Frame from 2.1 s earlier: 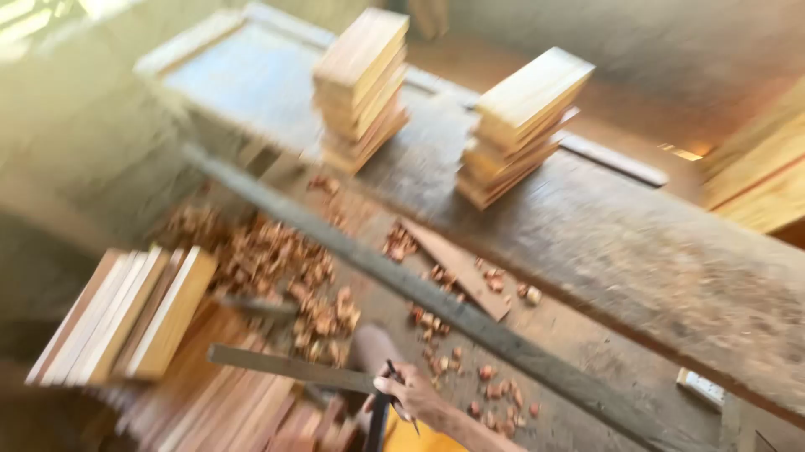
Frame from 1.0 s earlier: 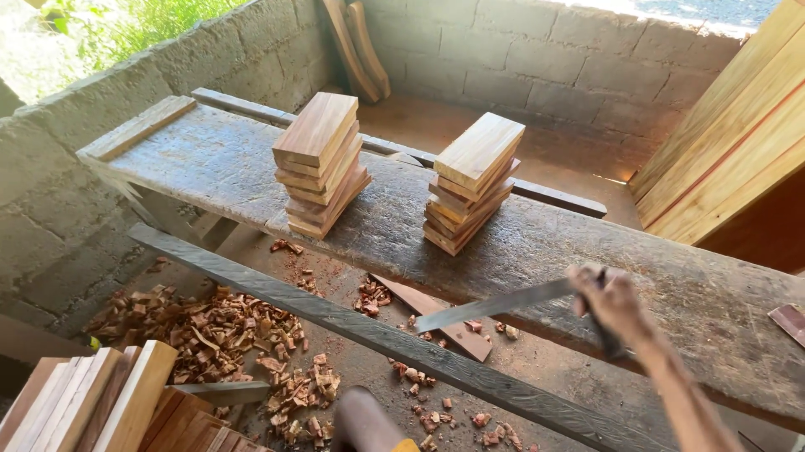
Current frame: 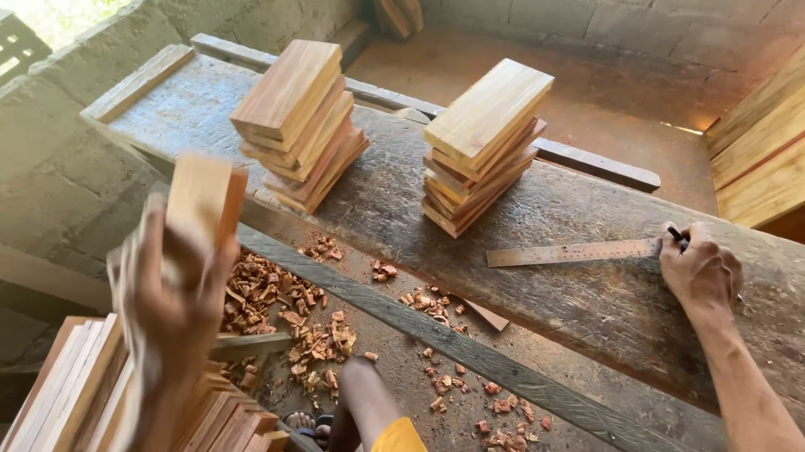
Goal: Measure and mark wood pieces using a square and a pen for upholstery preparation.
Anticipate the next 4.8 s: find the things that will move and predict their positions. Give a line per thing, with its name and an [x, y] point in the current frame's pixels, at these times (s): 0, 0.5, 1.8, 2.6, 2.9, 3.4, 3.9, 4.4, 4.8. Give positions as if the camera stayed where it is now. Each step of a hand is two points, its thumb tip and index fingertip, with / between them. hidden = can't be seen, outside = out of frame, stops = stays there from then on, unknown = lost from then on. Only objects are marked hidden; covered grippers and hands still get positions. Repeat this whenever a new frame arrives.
metal try square with black handle: [601, 251] [585, 235] [609, 243] outside [408, 372] [445, 358] [454, 377] [440, 383] [405, 387]
pen with black cap: [677, 236] [661, 218] [682, 233] hidden hidden [520, 375] [509, 405] [488, 429] [463, 433]
smooth brown wood block: [201, 213] [252, 56] [310, 85] hidden hidden hidden hidden hidden hidden
left hand: [237, 214]/[154, 170] [283, 81]/[243, 46] outside outside outside outside outside outside outside
right hand: [670, 232]/[680, 246] [655, 211]/[665, 226] [674, 232]/[689, 241] [407, 421]/[430, 432] [468, 375]/[475, 400] [497, 362]/[499, 367] [486, 383]/[499, 399] [460, 425]/[469, 410] [439, 430]/[445, 417]

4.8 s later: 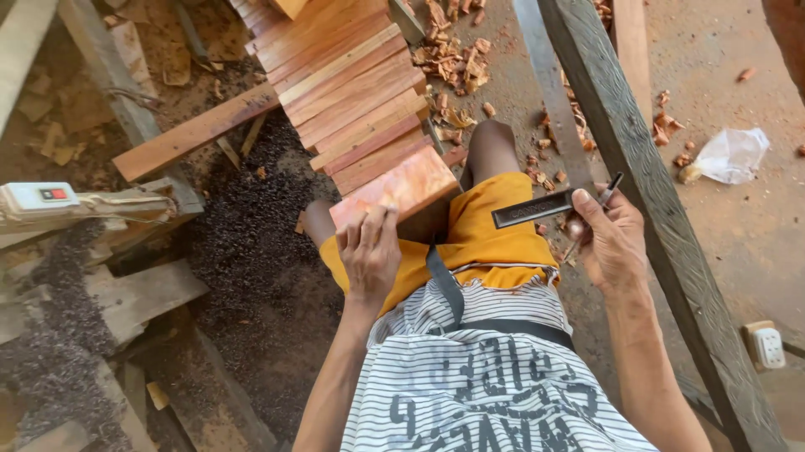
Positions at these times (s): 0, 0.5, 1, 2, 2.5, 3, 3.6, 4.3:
metal try square with black handle: [569, 138] [410, 156] [384, 150] [387, 148] [385, 141] [383, 140] [421, 122] [515, 111]
pen with black cap: [596, 211] [474, 210] [435, 195] [431, 183] [457, 133] [444, 154] [483, 161] [571, 163]
reddish wood block with swirled grain: [395, 193] [395, 173] [392, 165] [395, 156] [394, 153] [389, 156] [397, 160] [399, 152]
left hand: [394, 222]/[396, 210] [411, 201]/[385, 164] [408, 214]/[410, 181] [409, 209]/[409, 179] [412, 206]/[412, 178] [413, 206]/[412, 178] [407, 205]/[375, 150] [396, 201]/[371, 142]
right hand: [578, 194]/[581, 191] [446, 196]/[445, 191] [415, 188]/[417, 198] [415, 184]/[416, 194] [452, 120]/[439, 128] [422, 152]/[420, 151] [460, 163]/[461, 167] [543, 157]/[542, 164]

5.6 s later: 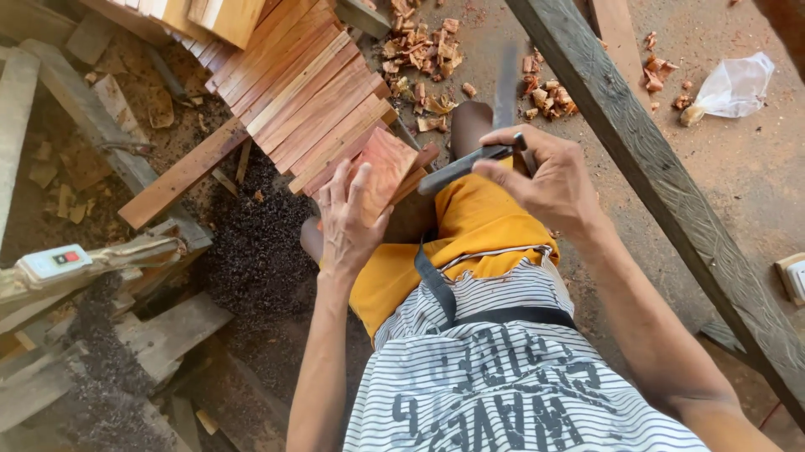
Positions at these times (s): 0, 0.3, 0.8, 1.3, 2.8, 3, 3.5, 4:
metal try square with black handle: [503, 126] [470, 164] [478, 177] [472, 186] [405, 204] [395, 176] [381, 185] [392, 186]
pen with black cap: [509, 144] [502, 158] [513, 172] [502, 183] [430, 145] [410, 136] [426, 136] [409, 148]
reddish wood block with swirled grain: [377, 176] [372, 178] [368, 175] [385, 188] [383, 179] [380, 187] [381, 210] [404, 225]
left hand: [389, 211]/[365, 165] [382, 213]/[354, 162] [370, 196]/[357, 179] [393, 222]/[355, 175] [356, 217]/[348, 195] [334, 195]/[325, 178] [325, 209]/[315, 186] [325, 205]/[320, 192]
right hand: [484, 168]/[488, 143] [494, 170]/[483, 157] [494, 181]/[487, 167] [487, 192]/[480, 178] [408, 162]/[398, 146] [406, 156]/[395, 138] [407, 160]/[394, 144] [396, 171]/[385, 154]

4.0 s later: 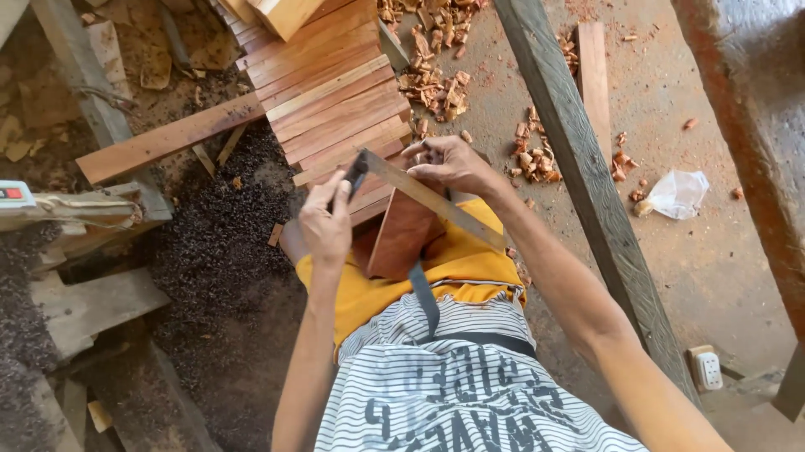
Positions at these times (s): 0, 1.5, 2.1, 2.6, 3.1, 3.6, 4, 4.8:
metal try square with black handle: [409, 185] [404, 242] [391, 185] [396, 187] [397, 183] [399, 184] [420, 204] [384, 189]
pen with black cap: [430, 156] [432, 151] [430, 176] [438, 167] [424, 169] [469, 186] [478, 226] [447, 224]
reddish wood block with swirled grain: [405, 226] [401, 216] [376, 208] [375, 193] [375, 190] [379, 189] [374, 187] [360, 170]
left hand: [341, 185]/[339, 172] [333, 244]/[342, 233] [349, 196]/[343, 177] [372, 205]/[358, 189] [376, 204]/[359, 185] [374, 201]/[360, 187] [387, 206]/[352, 186] [355, 199]/[336, 173]
right hand: [412, 173]/[405, 156] [414, 165]/[414, 157] [410, 180]/[417, 179] [414, 167]/[423, 161] [412, 174]/[409, 163] [451, 196]/[448, 192] [453, 224]/[456, 223] [424, 219]/[426, 224]

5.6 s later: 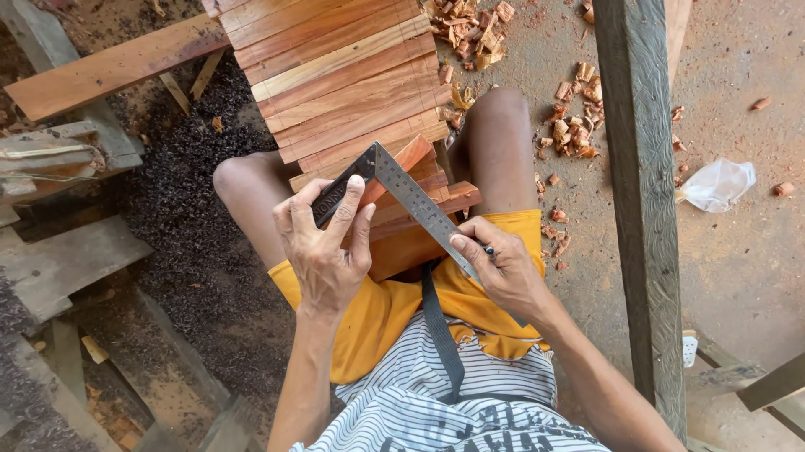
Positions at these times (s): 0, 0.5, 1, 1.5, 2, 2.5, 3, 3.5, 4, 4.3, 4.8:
metal try square with black handle: [415, 201] [425, 211] [422, 211] [424, 211] [424, 213] [425, 222] [563, 310] [599, 274] [565, 259] [516, 278] [548, 258]
pen with black cap: [485, 250] [514, 247] [461, 182] [456, 192] [449, 200] [556, 249] [594, 394] [588, 335] [561, 319] [549, 303] [544, 301]
reddish wood block with swirled grain: [381, 180] [381, 181] [378, 185] [379, 186] [378, 188] [378, 195] [381, 226] [399, 183] [417, 231] [434, 236] [454, 228]
left hand: [371, 208]/[361, 179] [372, 210]/[364, 181] [370, 212]/[362, 182] [370, 213]/[362, 182] [370, 214]/[362, 182] [371, 218]/[361, 187] [488, 336]/[481, 329] [400, 196]/[381, 167] [402, 256]/[414, 239] [428, 270]/[455, 270] [440, 243]/[433, 218]
right hand: [456, 243]/[456, 244] [490, 220]/[468, 227] [440, 180]/[434, 154] [438, 188]/[432, 164] [427, 199]/[418, 178] [512, 217]/[509, 209] [597, 357]/[583, 338] [561, 314]/[556, 302] [516, 306]/[516, 283] [503, 289]/[503, 273] [500, 284]/[508, 267]

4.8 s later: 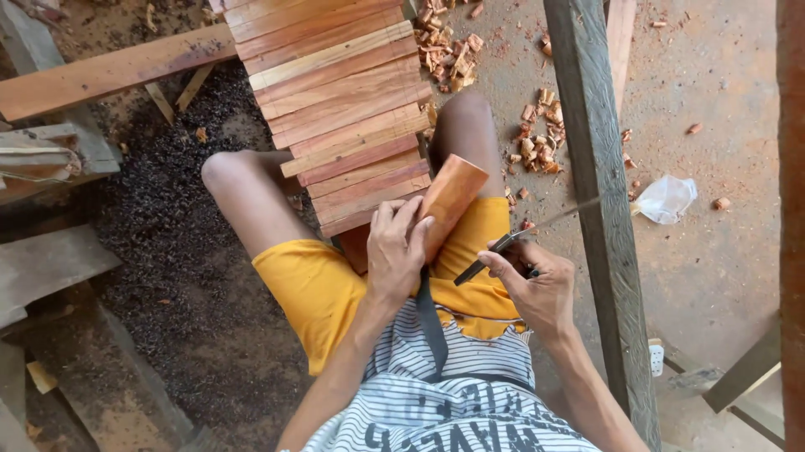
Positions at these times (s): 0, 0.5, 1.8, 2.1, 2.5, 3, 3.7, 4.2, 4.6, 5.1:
metal try square with black handle: [528, 230] [509, 219] [462, 179] [466, 180] [458, 178] [456, 179] [456, 178] [464, 181] [497, 213] [592, 182]
pen with black cap: [528, 270] [495, 259] [531, 152] [539, 152] [503, 176] [497, 175] [494, 177] [543, 203] [506, 240] [624, 251]
reddish wood block with swirled grain: [443, 207] [441, 207] [439, 189] [441, 188] [436, 191] [435, 191] [435, 191] [441, 191] [443, 183] [488, 217]
left hand: [430, 224]/[422, 200] [450, 255]/[459, 227] [421, 195]/[409, 175] [421, 196]/[411, 176] [418, 197]/[407, 177] [418, 197]/[407, 178] [419, 197]/[407, 176] [420, 199]/[408, 178] [463, 235]/[454, 211] [486, 241]/[471, 218]
right hand: [487, 257]/[493, 243] [465, 239]/[473, 238] [506, 143]/[507, 150] [561, 140]/[523, 143] [487, 172]/[485, 163] [482, 173]/[478, 167] [480, 175]/[474, 166] [519, 196]/[514, 187] [466, 235]/[461, 215] [589, 238]/[593, 230]

